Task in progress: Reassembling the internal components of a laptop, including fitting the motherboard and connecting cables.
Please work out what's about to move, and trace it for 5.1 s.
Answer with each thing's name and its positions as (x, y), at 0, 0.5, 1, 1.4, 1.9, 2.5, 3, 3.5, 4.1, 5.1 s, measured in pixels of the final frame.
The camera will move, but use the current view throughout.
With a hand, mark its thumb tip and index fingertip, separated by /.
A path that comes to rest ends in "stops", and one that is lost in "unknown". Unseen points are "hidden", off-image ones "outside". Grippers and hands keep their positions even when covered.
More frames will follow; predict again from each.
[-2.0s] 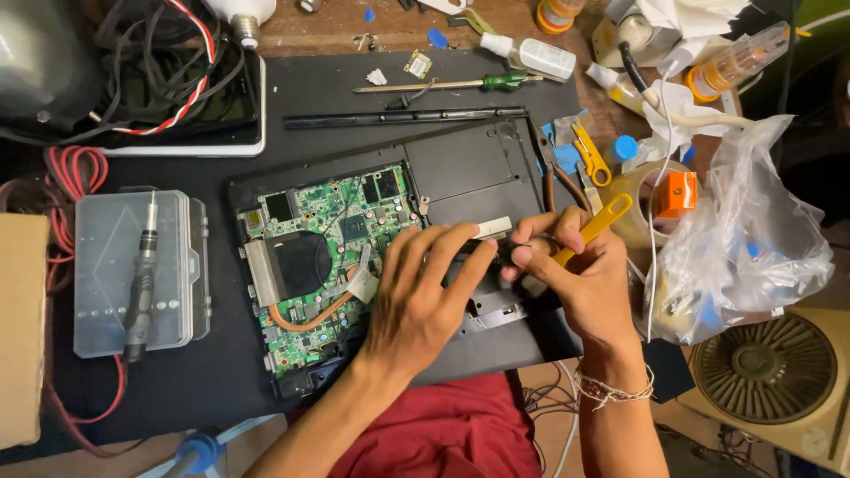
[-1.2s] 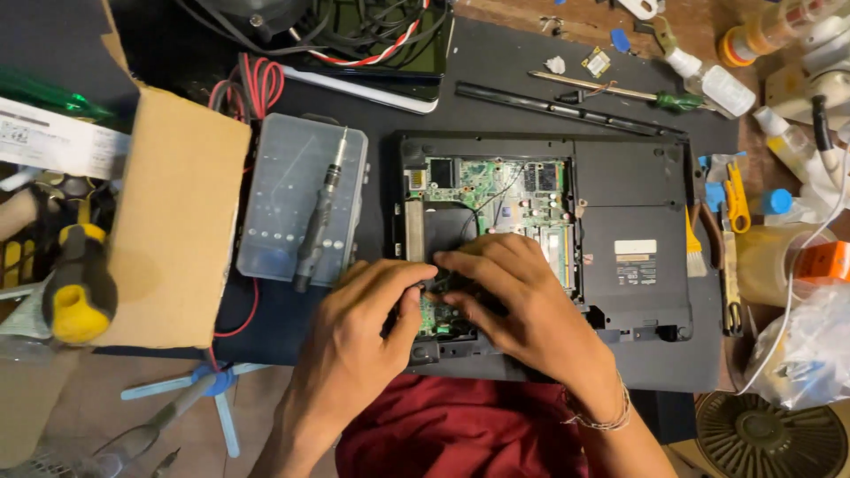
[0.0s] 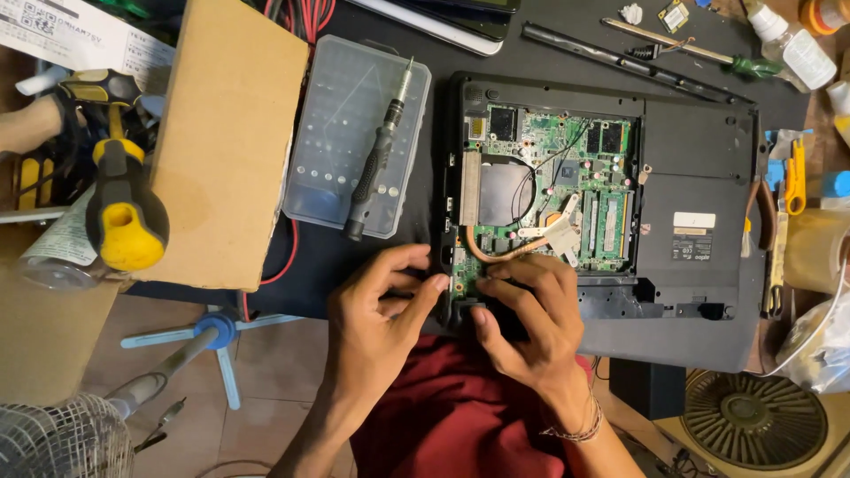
small black plastic casing piece: (467, 289) (466, 295) (438, 279) (446, 283) (439, 276) (442, 267) stops
left hand: (441, 283)/(431, 257) (438, 302)/(442, 263) (414, 301)/(432, 273) (424, 275)/(445, 268) (431, 297)/(435, 266) (454, 287)/(432, 265) (436, 306)/(435, 263) (431, 292)/(437, 259) (430, 284)/(436, 261) (434, 282)/(434, 263)
right hand: (477, 308)/(482, 286) (478, 304)/(481, 287) (478, 304)/(490, 270) (454, 323)/(462, 294) (448, 342)/(446, 288) (459, 336)/(460, 280) (459, 332)/(457, 285) (461, 332)/(462, 284) (463, 327)/(460, 268) (471, 331)/(484, 281)

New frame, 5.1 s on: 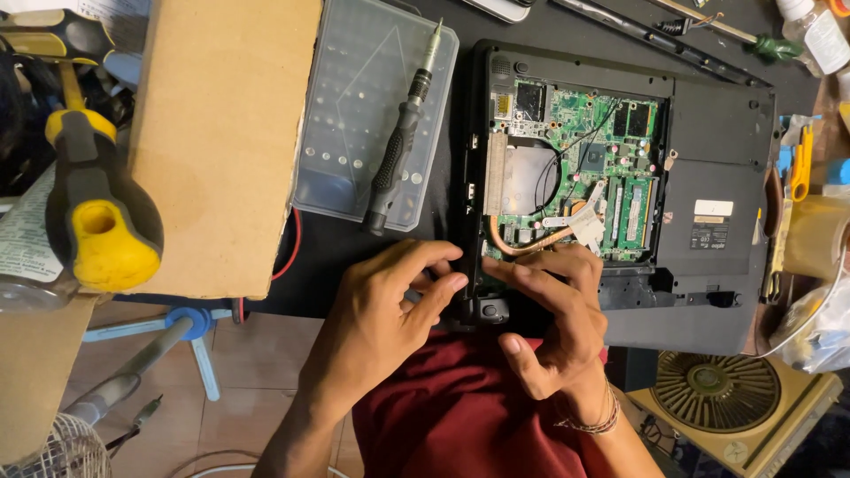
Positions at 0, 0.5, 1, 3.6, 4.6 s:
open black laptop with exposed motherboard: (620, 193) (620, 193) (620, 193) (642, 222) (656, 219)
left hand: (461, 282)/(458, 260) (475, 291)/(457, 261) (462, 286)/(462, 262) (534, 292)/(493, 217) (602, 247)/(578, 164)
right hand: (505, 337)/(517, 281) (505, 335)/(514, 275) (512, 333)/(517, 276) outside (813, 264)/(829, 247)

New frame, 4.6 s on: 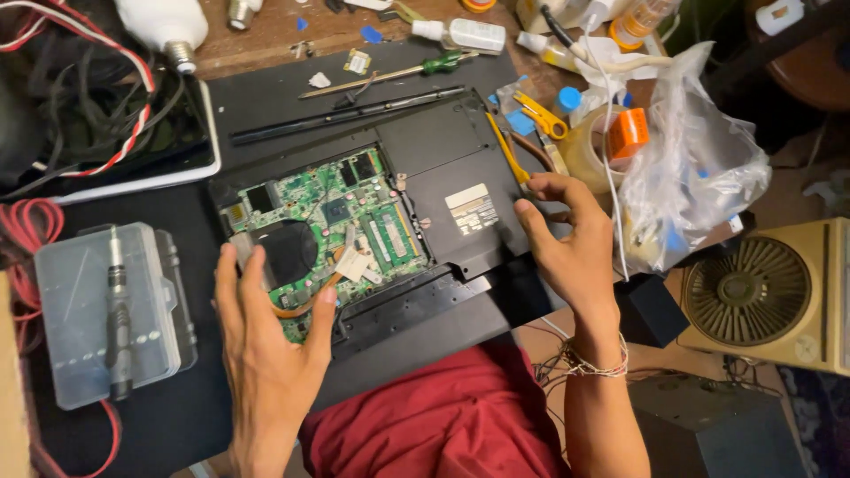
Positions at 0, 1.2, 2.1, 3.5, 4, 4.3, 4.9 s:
open black laptop with exposed motherboard: (382, 242) (399, 211) stops
small orange glue box: (627, 134) (612, 152) (560, 183) (580, 164) (576, 159) (575, 158) (633, 147)
left hand: (323, 295)/(259, 252) (611, 163)/(636, 134) (572, 188)/(563, 166) (548, 183)/(575, 170) (556, 179)/(557, 163) (553, 167)/(547, 174) (562, 156)/(559, 153)
right hand: (526, 204)/(532, 183) (632, 156)/(648, 130) (571, 188)/(579, 164) (577, 178)/(591, 160) (585, 179)/(596, 162) (580, 183)/(592, 165) (622, 169)/(651, 148)

